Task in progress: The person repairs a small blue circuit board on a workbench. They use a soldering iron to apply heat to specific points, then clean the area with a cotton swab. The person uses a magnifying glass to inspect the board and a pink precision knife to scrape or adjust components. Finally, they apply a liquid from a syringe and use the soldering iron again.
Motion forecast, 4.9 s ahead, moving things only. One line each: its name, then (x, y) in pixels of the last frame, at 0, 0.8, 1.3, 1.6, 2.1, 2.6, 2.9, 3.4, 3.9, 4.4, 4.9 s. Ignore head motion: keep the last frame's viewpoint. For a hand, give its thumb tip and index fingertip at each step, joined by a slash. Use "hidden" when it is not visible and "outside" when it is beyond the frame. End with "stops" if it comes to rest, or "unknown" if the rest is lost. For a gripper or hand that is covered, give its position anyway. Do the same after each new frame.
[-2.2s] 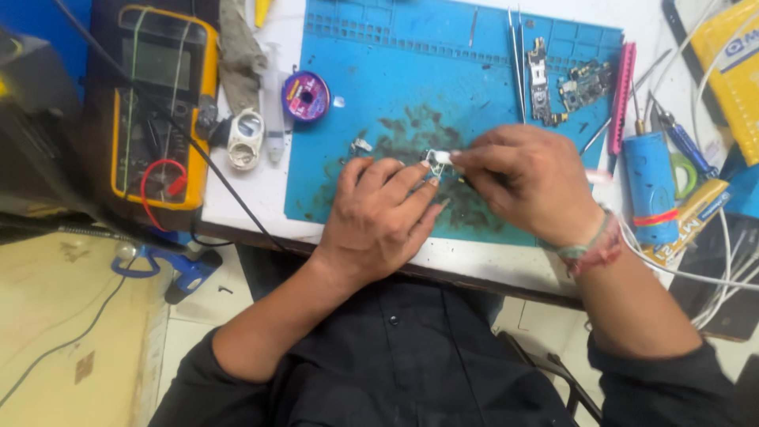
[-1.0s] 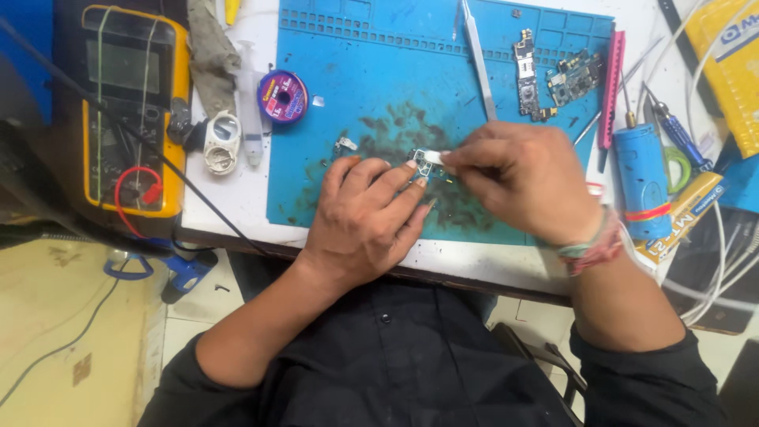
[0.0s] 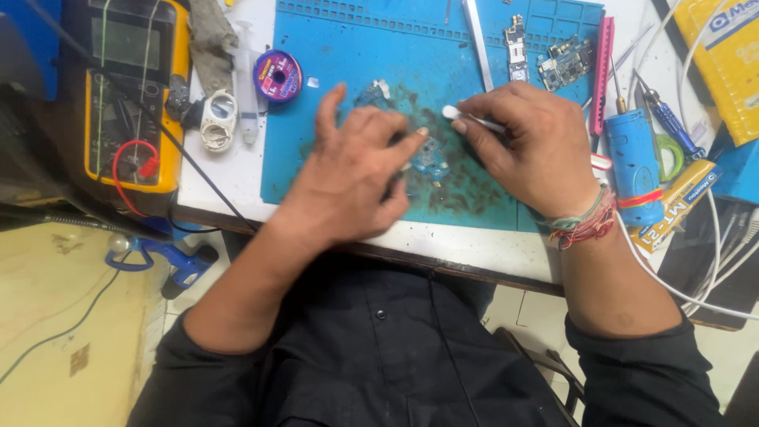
small blue circuit board: (427, 157) (407, 147) (405, 155) (407, 149) (407, 151) (408, 152) (408, 151) (407, 153) (406, 153) stops
white and red toothbrush: (474, 120) (421, 165) (419, 149) (420, 167) (423, 160) (431, 168) (435, 151) (441, 169) (421, 166) (421, 151) (420, 152)
left hand: (401, 182)/(417, 132) (413, 182)/(410, 128) stops
right hand: (458, 124)/(467, 110) (435, 168)/(431, 158) (429, 162)/(434, 153) (429, 167)/(434, 158) (430, 163)/(436, 153) (441, 176)/(440, 166) (449, 165)/(446, 156) (452, 176)/(452, 165) (433, 169)/(440, 161) stops

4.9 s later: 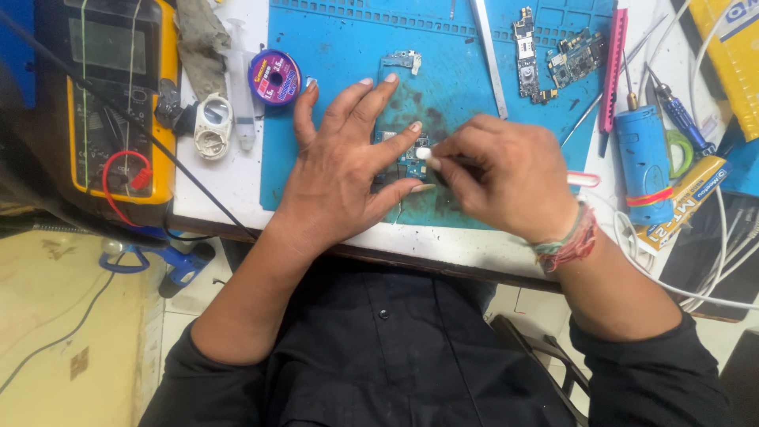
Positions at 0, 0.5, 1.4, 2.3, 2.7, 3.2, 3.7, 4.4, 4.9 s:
white and red toothbrush: (428, 154) (428, 153) (428, 171) (429, 171) (430, 157) (432, 154) (428, 168) (430, 170) (426, 152)

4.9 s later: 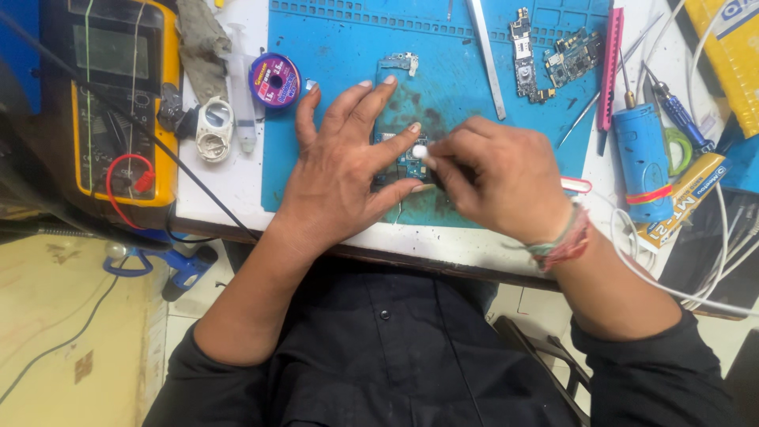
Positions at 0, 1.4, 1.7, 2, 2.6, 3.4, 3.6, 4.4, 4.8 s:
white and red toothbrush: (425, 153) (430, 158) (427, 162) (432, 145) (524, 35) (543, 86) stops
white magnifying loupe: (213, 132) (213, 132) (213, 132) (213, 132) (216, 139) (219, 147) (203, 143) (456, 171) (467, 138)
left hand: (422, 191)/(415, 135) (422, 190)/(415, 133) (419, 188)/(413, 131) (419, 188)/(411, 129) (273, 140)/(245, 109) (233, 173)/(209, 137) (220, 176)/(190, 139) (446, 203)/(432, 153) (416, 181)/(392, 128)
right hand: (434, 169)/(442, 162) (435, 165)/(447, 159) (432, 166)/(445, 162) (439, 156)/(452, 156) (468, 128)/(482, 102) (472, 126)/(493, 89) (471, 126)/(493, 89) (442, 171)/(431, 151) (446, 164)/(460, 108)

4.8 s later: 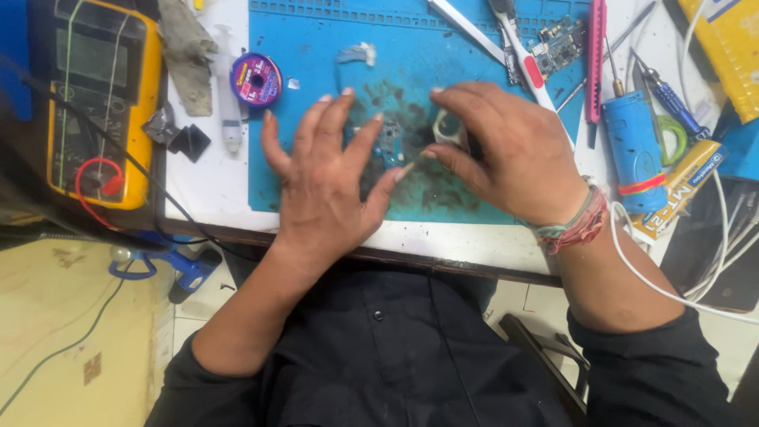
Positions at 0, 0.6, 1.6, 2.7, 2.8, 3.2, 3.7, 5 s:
small blue circuit board: (388, 140) (378, 137) (373, 121) (374, 122) (374, 122) (374, 122) (375, 121) (385, 141)
white magnifying loupe: (449, 128) (420, 128) (401, 140) (401, 140) (400, 140) (401, 143) (399, 144) (437, 75)
left hand: (404, 174)/(378, 120) (390, 175)/(372, 112) stops
right hand: (432, 156)/(443, 97) (419, 155)/(442, 126) (411, 163)/(419, 125) (411, 168)/(421, 128) (411, 170)/(421, 129) (409, 172)/(423, 133) (408, 172)/(423, 136) (492, 75)/(473, 53)

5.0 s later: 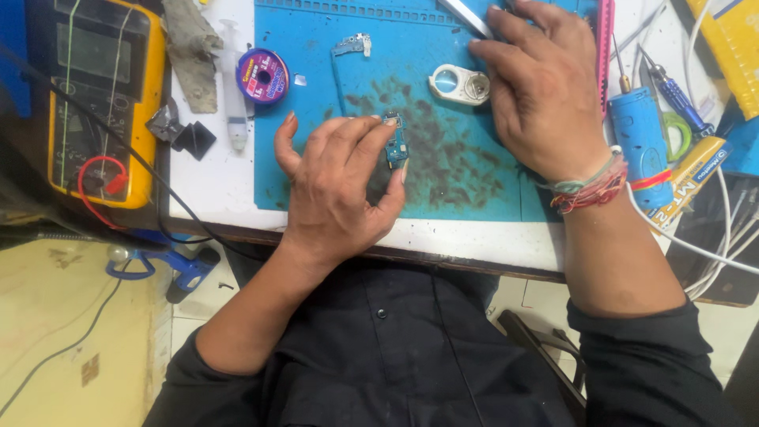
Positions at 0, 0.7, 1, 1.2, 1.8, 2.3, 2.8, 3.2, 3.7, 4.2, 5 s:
pink precision knife: (605, 50) (605, 50) (605, 50) (600, 30) (498, 123) (531, 127) (483, 158) (489, 155) (485, 155) stops
metal tweezers: (467, 15) (551, 13) (489, 28) stops
right hand: (504, 72)/(486, 50) (537, 51)/outside (543, 56)/(540, 29) (602, 49)/(609, 12) (519, 106)/(545, 94) (480, 111)/(483, 108) (431, 141)/(436, 123) (432, 144)/(434, 128) (431, 146)/(431, 131) (432, 151)/(433, 138) (431, 151)/(432, 140)

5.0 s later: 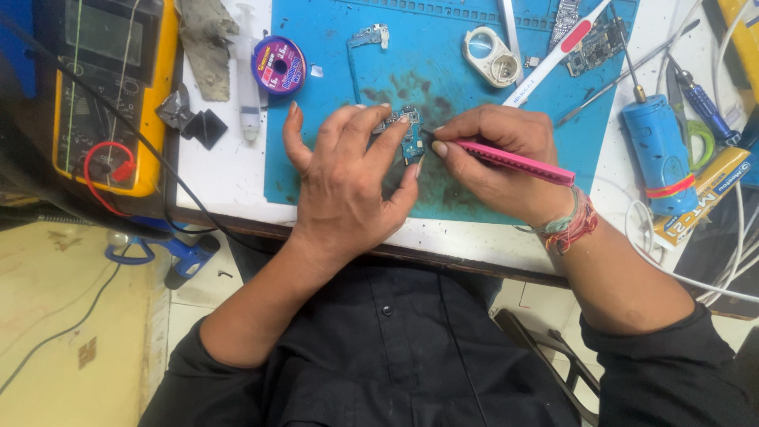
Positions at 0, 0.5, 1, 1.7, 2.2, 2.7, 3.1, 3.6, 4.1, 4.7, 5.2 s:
pink precision knife: (510, 160) (522, 138) (512, 148) (512, 156) stops
right hand: (441, 148)/(442, 136) (471, 100)/(483, 94) (464, 115)/(472, 105) (442, 142)/(447, 133) (442, 142)/(448, 133) unknown

